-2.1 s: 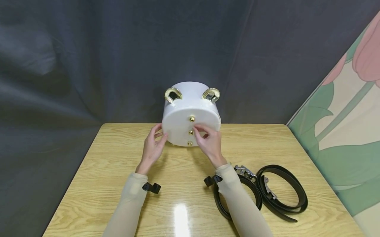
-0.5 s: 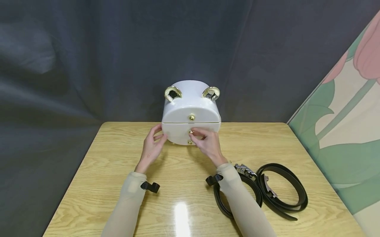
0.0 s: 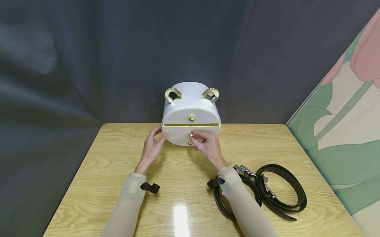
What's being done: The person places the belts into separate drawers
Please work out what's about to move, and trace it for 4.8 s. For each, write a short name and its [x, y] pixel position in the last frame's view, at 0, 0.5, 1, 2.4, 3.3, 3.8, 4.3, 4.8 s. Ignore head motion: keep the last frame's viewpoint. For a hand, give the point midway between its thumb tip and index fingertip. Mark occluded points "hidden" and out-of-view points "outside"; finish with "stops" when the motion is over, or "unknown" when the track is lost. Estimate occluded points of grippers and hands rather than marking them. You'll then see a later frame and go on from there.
white rectangular drawer with gold knob: [191, 132] [191, 134] [191, 134] [191, 137] [191, 140] [192, 142] [192, 144] [191, 145]
right hand: [194, 136] [194, 138] [193, 138] [194, 145] [194, 150] [195, 151] [195, 154] [195, 157]

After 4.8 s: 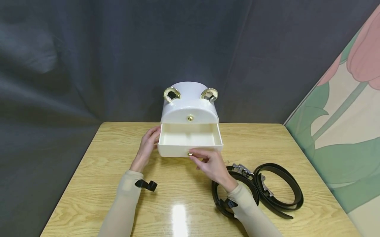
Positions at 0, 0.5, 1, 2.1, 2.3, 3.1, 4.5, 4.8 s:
right hand: [194, 156] [205, 161] [229, 162] [240, 171] [240, 173] [238, 174] [238, 173] [237, 171]

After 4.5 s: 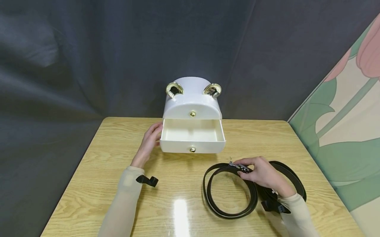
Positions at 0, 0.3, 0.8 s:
right hand: [240, 169] [240, 167] [238, 162]

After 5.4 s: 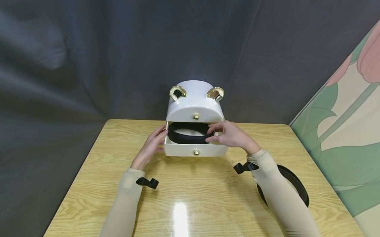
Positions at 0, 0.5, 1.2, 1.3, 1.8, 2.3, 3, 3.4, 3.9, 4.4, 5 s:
right hand: [212, 138] [212, 134] [214, 133] [214, 135] [214, 148] [204, 159] [201, 156] [199, 156] stops

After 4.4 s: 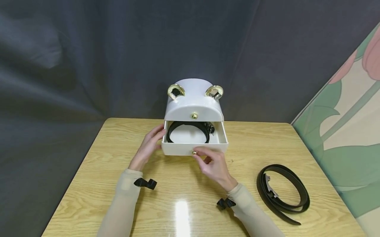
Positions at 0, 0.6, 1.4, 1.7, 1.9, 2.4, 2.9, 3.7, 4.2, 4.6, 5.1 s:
white rectangular drawer with gold knob: [195, 144] [194, 144] [194, 140] [194, 140] [194, 139] [194, 137] [194, 136] [194, 135] stops
right hand: [198, 154] [197, 153] [196, 150] [196, 148] [196, 147] [196, 145] [196, 143] [196, 141] [196, 139] [195, 138] [196, 136]

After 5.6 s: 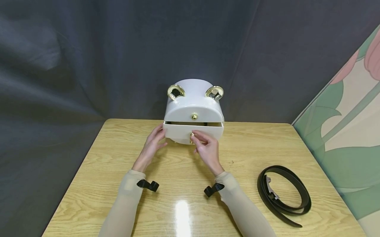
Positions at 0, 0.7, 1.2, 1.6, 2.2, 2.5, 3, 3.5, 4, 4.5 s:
right hand: [196, 134] [196, 131] [196, 130] [197, 130] [198, 136] [196, 141] [193, 142] stops

